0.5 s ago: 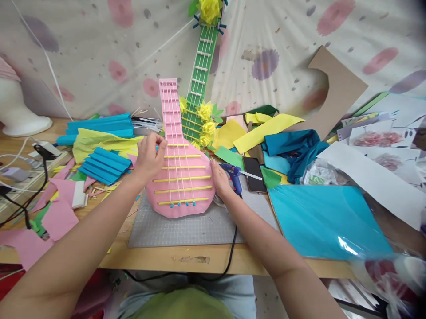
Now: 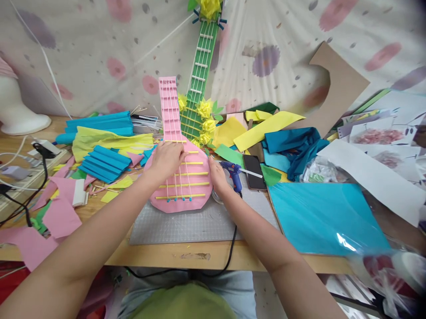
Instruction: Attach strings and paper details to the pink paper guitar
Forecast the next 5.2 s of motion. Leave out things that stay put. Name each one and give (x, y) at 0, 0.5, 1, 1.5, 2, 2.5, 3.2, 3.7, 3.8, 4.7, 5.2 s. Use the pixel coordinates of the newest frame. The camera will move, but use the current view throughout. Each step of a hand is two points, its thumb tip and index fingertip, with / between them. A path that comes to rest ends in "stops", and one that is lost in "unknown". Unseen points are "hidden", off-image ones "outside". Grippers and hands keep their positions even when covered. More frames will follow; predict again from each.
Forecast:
pink paper guitar: (178, 165) (180, 161) (180, 149) (177, 111) (164, 109) (156, 120) stops
white-handled scissors: (217, 197) (217, 197) (217, 197) (217, 197) (217, 197) (215, 191) (212, 183) (221, 180) (223, 178) (225, 188) (225, 188)
small yellow paper scrap: hidden hidden hidden hidden (162, 167) (162, 167) (186, 174) (203, 179) (197, 184) (156, 212) (156, 212)
left hand: (185, 153)/(181, 157) (150, 131)/(151, 141) (130, 134)/(132, 139) (138, 164)/(141, 171) (141, 167)/(145, 174) (139, 166)/(141, 171) (183, 183)/(183, 175) (199, 193)/(203, 182) (188, 196)/(195, 190) (189, 162)/(194, 155) (190, 150)/(195, 142)
right hand: (210, 157)/(201, 159) (214, 155)/(205, 157) (217, 150)/(208, 151) (215, 121)/(206, 121) (197, 119)/(189, 123) (184, 127)/(180, 128) (212, 191)/(212, 183) (218, 192)/(223, 185) (220, 190)/(223, 183) (170, 186)/(179, 173) (164, 192)/(175, 177)

